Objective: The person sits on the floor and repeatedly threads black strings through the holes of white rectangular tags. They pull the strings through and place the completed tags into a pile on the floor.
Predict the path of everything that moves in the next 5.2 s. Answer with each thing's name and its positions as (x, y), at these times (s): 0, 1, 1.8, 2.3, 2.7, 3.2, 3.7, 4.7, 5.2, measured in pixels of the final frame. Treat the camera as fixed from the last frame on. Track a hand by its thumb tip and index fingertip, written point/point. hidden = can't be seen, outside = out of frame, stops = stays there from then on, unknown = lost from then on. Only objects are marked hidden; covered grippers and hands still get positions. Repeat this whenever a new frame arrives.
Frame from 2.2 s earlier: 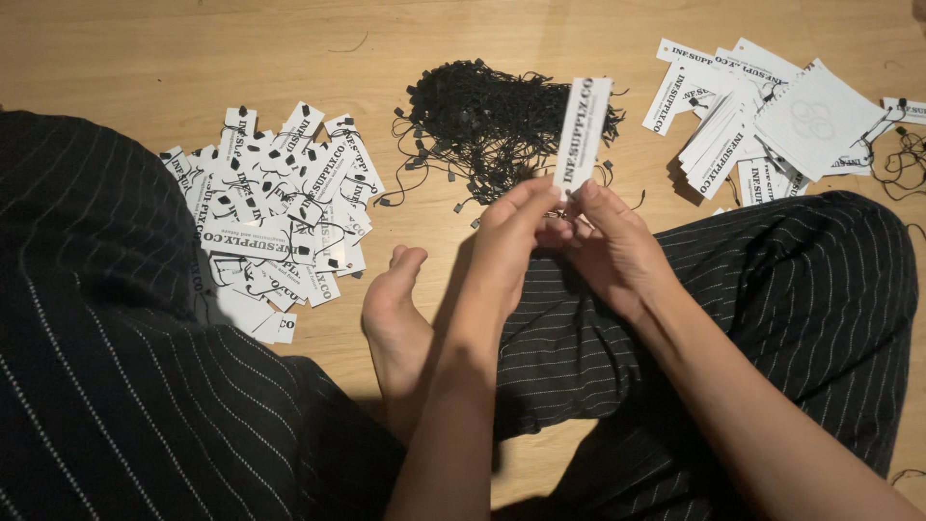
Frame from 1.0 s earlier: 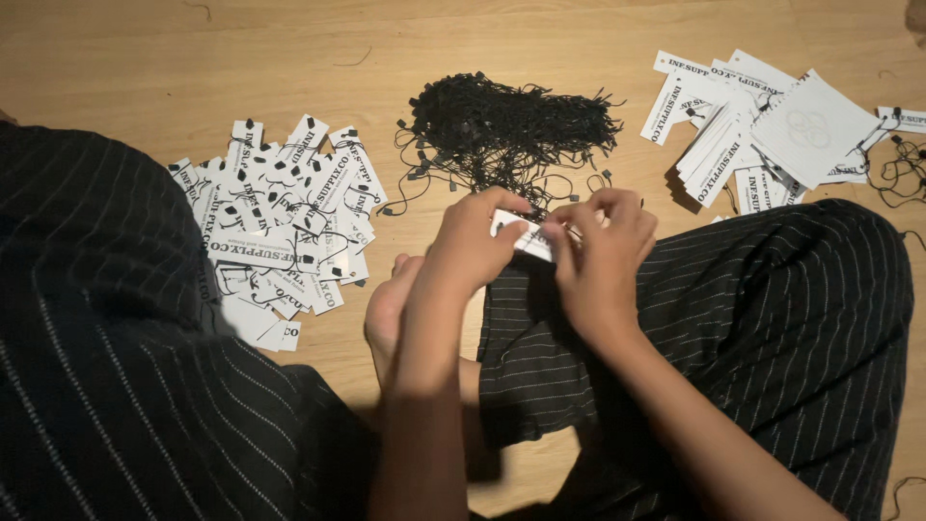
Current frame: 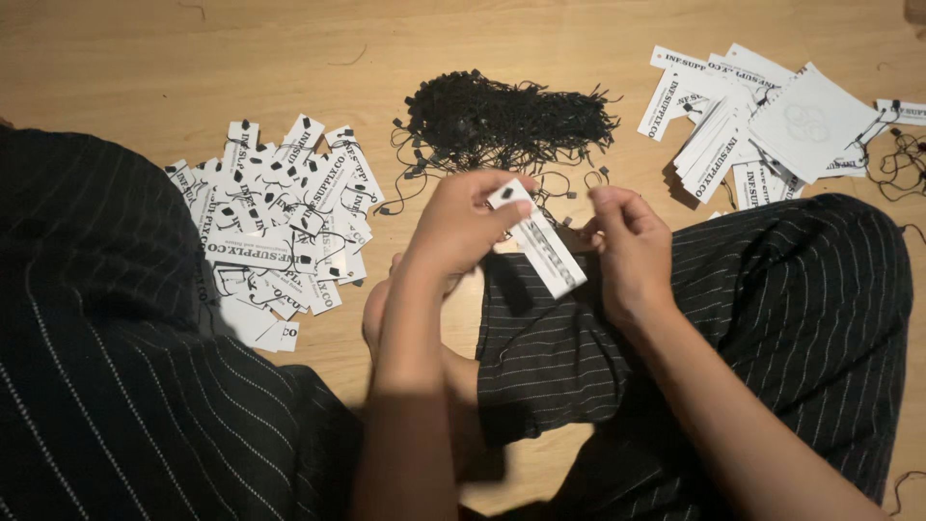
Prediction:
white printed rectangular tag: (538, 239) (553, 195) (505, 194) (541, 270) (518, 189) (496, 216) (524, 218) hidden hidden
black string with plastic clasp: (532, 210) (539, 194) (512, 228) (540, 236) (507, 219) (510, 227) (527, 203) hidden hidden
black string with plastic clasp: hidden hidden hidden hidden hidden hidden hidden (529, 217) (577, 207)
left hand: (528, 211)/(533, 185) (541, 195)/(530, 178) (495, 193)/(500, 165) (514, 267)/(533, 238) (502, 197)/(482, 176) (504, 232)/(497, 193) (523, 213)/(517, 212) (439, 186)/(450, 146) (553, 205)/(554, 214)
right hand: (597, 192)/(590, 193) (547, 206)/(540, 217) (522, 251)/(506, 242) (552, 216)/(544, 199) (517, 234)/(514, 224) (517, 242)/(516, 235) (517, 234)/(516, 227) (541, 212)/(542, 214) (660, 196)/(652, 193)

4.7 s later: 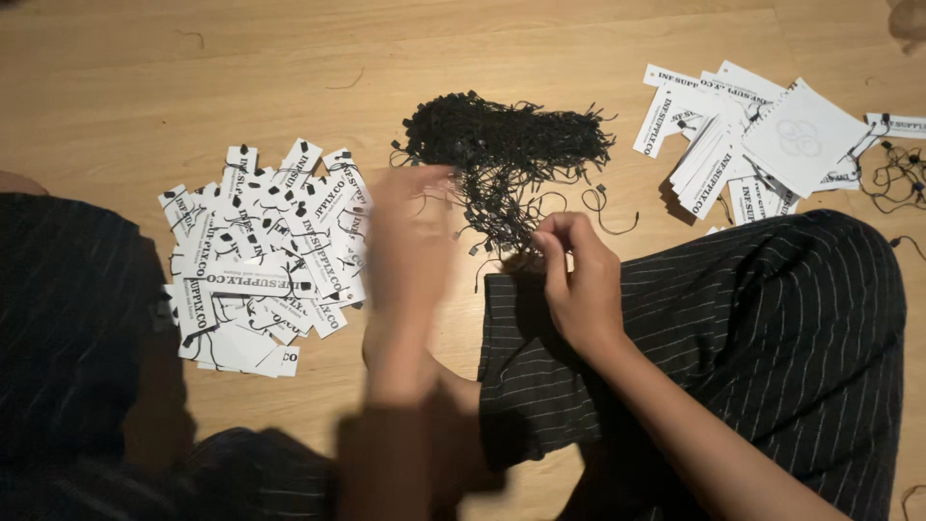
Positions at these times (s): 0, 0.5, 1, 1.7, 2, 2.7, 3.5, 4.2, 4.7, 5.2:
white printed rectangular tag: hidden hidden hidden hidden (688, 159) (711, 149) (559, 230) (551, 282) (588, 260) (545, 175)
black string with plastic clasp: (530, 239) (577, 227) (572, 194) (551, 214) (548, 214) (557, 217) (552, 219) (538, 225) (553, 209) (513, 230)
left hand: (438, 211)/(449, 171) (552, 226)/(554, 235) (570, 181)/(576, 175) (541, 200)/(562, 207) (535, 202)/(555, 209) (555, 201)/(552, 243) (547, 222)/(560, 259) (549, 236)/(529, 221) (557, 208)/(554, 213) (504, 190)/(491, 198)
right hand: (541, 234)/(542, 235) (659, 214)/(650, 211) (571, 190)/(568, 182) (654, 212)/(664, 174) (661, 218)/(685, 170) (711, 176)/(714, 127) (557, 222)/(544, 211) (548, 237)/(549, 228) (608, 196)/(574, 208) (502, 266)/(507, 268)

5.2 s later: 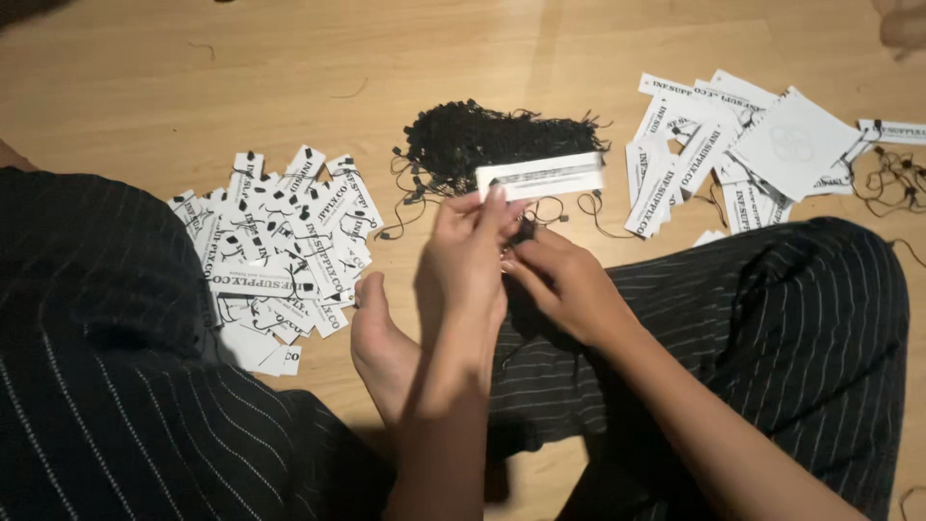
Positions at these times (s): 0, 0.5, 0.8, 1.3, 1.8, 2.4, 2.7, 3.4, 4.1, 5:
white printed rectangular tag: (540, 178) (541, 251) (555, 185) (524, 248) (528, 221) (517, 221) (513, 213) (497, 216) (311, 246) (311, 246)
black string with plastic clasp: (509, 232) (540, 226) (526, 194) (528, 225) (508, 229) (509, 219) (516, 217) (497, 195) hidden (294, 235)
black string with plastic clasp: hidden hidden hidden hidden hidden hidden hidden hidden (528, 240) (544, 213)
left hand: (499, 193)/(487, 200) (519, 228)/(513, 210) (515, 198)/(497, 193) (503, 223)/(506, 195) (498, 222)/(476, 218) (486, 220)/(481, 222) (516, 227)/(501, 209) (479, 226)/(493, 221) (309, 226)/(246, 214) (505, 195)/(521, 192)
right hand: (499, 267)/(504, 269) (564, 213)/(562, 208) (536, 232)/(536, 226) (563, 215)/(560, 217) (517, 252)/(520, 251) (523, 260)/(531, 257) (522, 268)/(519, 258) (529, 242)/(535, 221) (530, 240)/(532, 229) (570, 213)/(568, 206)

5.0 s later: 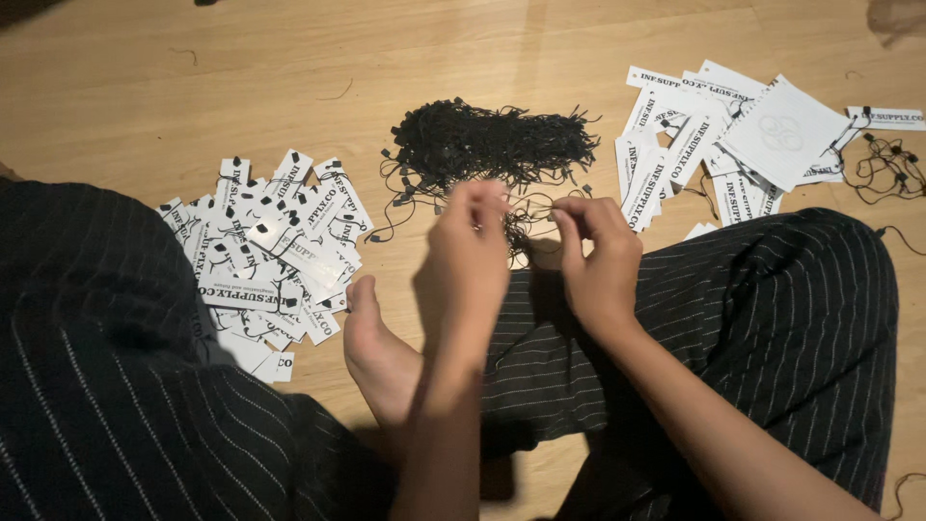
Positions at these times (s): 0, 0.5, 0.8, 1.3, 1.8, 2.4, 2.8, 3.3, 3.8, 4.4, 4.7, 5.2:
white printed rectangular tag: hidden hidden hidden hidden hidden hidden hidden (647, 175) (671, 172) (560, 218) (538, 218) (530, 252)
black string with plastic clasp: (532, 213) (570, 197) (558, 203) (535, 222) (521, 216) (534, 220) (543, 228) (534, 222) (530, 218) (546, 221) (534, 221) (522, 229)
left hand: (492, 196)/(508, 193) (304, 176)/(332, 170) (446, 169)/(459, 164) (533, 206)/(539, 220) (509, 181)/(520, 225) (477, 186)/(488, 162) (540, 223)/(543, 253) (539, 203)/(536, 223) (510, 203)/(528, 208) (547, 213)/(556, 227) (530, 219)/(540, 237) (505, 226)/(523, 245)
right hand: (559, 212)/(557, 205) (582, 199)/(587, 194) (564, 205)/(565, 204) (547, 238)/(542, 209) (662, 183)/(655, 162) (568, 224)/(566, 198) (537, 242)/(544, 223) (622, 226)/(649, 195) (648, 239)/(705, 147) (560, 239)/(561, 213) (547, 229)/(523, 204) (541, 246)/(522, 229)

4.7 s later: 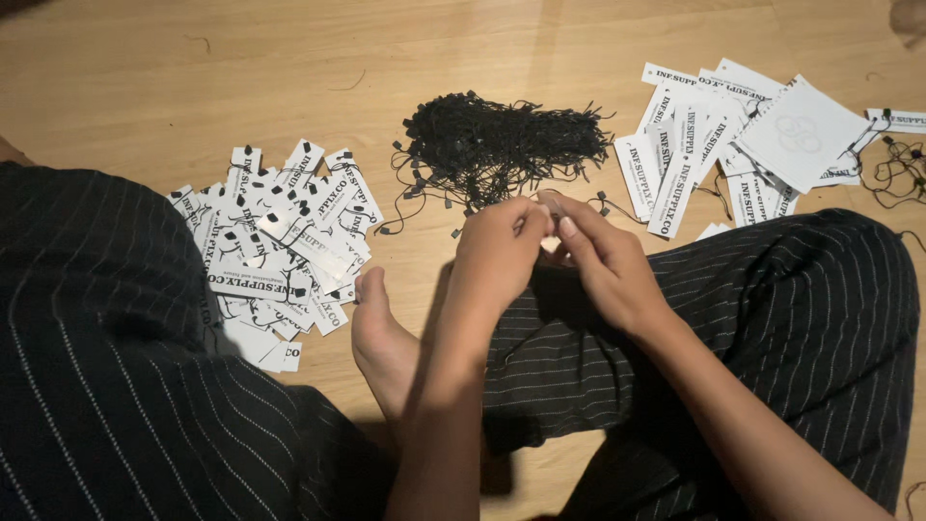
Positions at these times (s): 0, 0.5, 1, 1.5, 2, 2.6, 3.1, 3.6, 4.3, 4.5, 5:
white printed rectangular tag: (551, 211) (542, 246) (568, 251) (558, 180) (549, 251) (525, 220) (543, 185) (529, 225) (505, 185) (337, 189) (303, 220)
black string with plastic clasp: (547, 214) (535, 222) (572, 216) (521, 208) (568, 204) (525, 221) (528, 191) (529, 214) (510, 159) (335, 167) (282, 209)
left hand: (543, 212)/(552, 230) (518, 219)/(535, 238) (556, 217)/(558, 219) (503, 180)/(504, 176) (527, 211)/(525, 209) (496, 208)/(493, 203) (501, 195)/(485, 203) (517, 209)/(508, 202) (471, 245)/(487, 221) (472, 243)/(483, 228) (458, 175)/(474, 143)
right hand: (561, 222)/(537, 196) (553, 240)/(534, 222) (594, 198)/(584, 203) (522, 244)/(528, 260) (621, 177)/(614, 176) (546, 226)/(545, 230) (548, 218)/(545, 228) (543, 228)/(548, 220) (512, 177)/(530, 161) (409, 175)/(421, 163) (517, 228)/(505, 250)

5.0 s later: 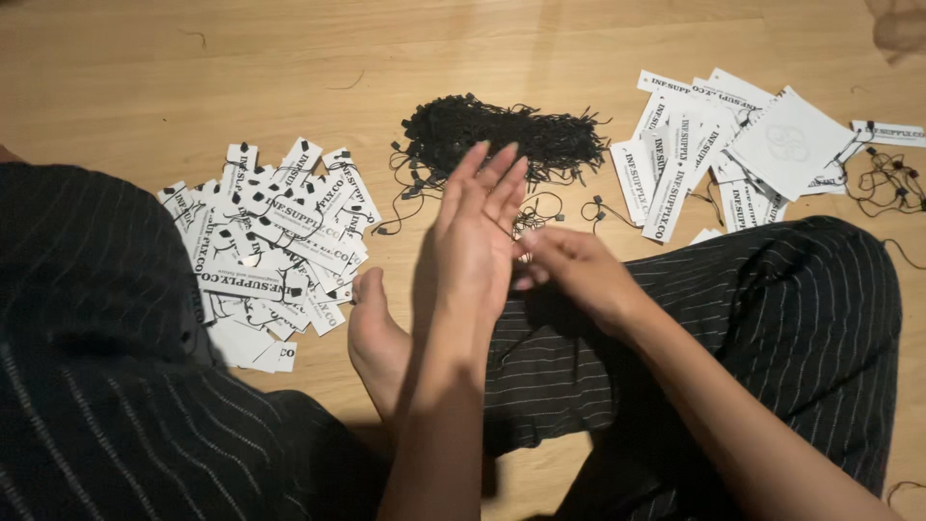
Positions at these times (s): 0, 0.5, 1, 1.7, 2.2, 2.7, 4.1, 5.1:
white printed rectangular tag: hidden hidden hidden hidden hidden (649, 194) (667, 150) (568, 234)
black string with plastic clasp: (506, 232) (543, 216) (525, 219) (575, 222) (549, 227) (544, 222) (537, 216) (538, 223)
left hand: (468, 179)/(484, 147) (448, 209)/(461, 181) (434, 200)/(441, 171) (576, 210)/(589, 208) (560, 215)/(554, 227) (527, 202)/(538, 212) (518, 193)/(529, 203) (548, 205)/(550, 214)
right hand: (524, 233)/(510, 255) (595, 218)/(588, 187) (579, 221)/(569, 231) (563, 240)/(558, 238) (612, 222)/(637, 192) (617, 228)/(653, 202) (639, 187)/(655, 191) (563, 228)/(570, 188)

